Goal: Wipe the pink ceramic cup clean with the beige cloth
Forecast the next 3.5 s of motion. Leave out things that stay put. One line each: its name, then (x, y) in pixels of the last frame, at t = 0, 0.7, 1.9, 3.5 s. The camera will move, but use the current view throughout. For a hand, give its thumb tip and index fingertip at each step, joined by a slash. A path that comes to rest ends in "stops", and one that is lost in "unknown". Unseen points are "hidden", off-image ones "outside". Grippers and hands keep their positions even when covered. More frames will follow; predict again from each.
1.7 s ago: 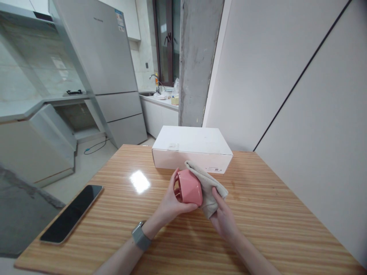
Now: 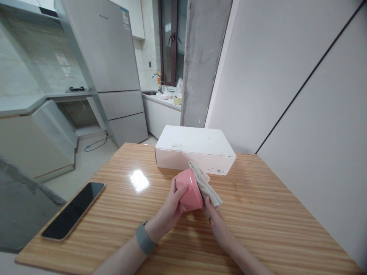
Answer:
beige cloth: (206, 186) (212, 192) (215, 190) hidden
right hand: (205, 195)/(199, 185) (212, 189)/(202, 182) (216, 186)/(205, 182) unknown

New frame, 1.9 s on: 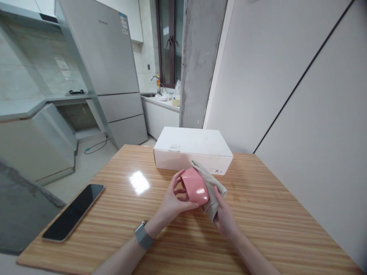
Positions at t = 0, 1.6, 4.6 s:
pink ceramic cup: (193, 186) (192, 189) (184, 180)
beige cloth: (212, 189) hidden (206, 194)
left hand: (199, 205)/(184, 171) (188, 188)/(190, 177) (189, 186)/(178, 172)

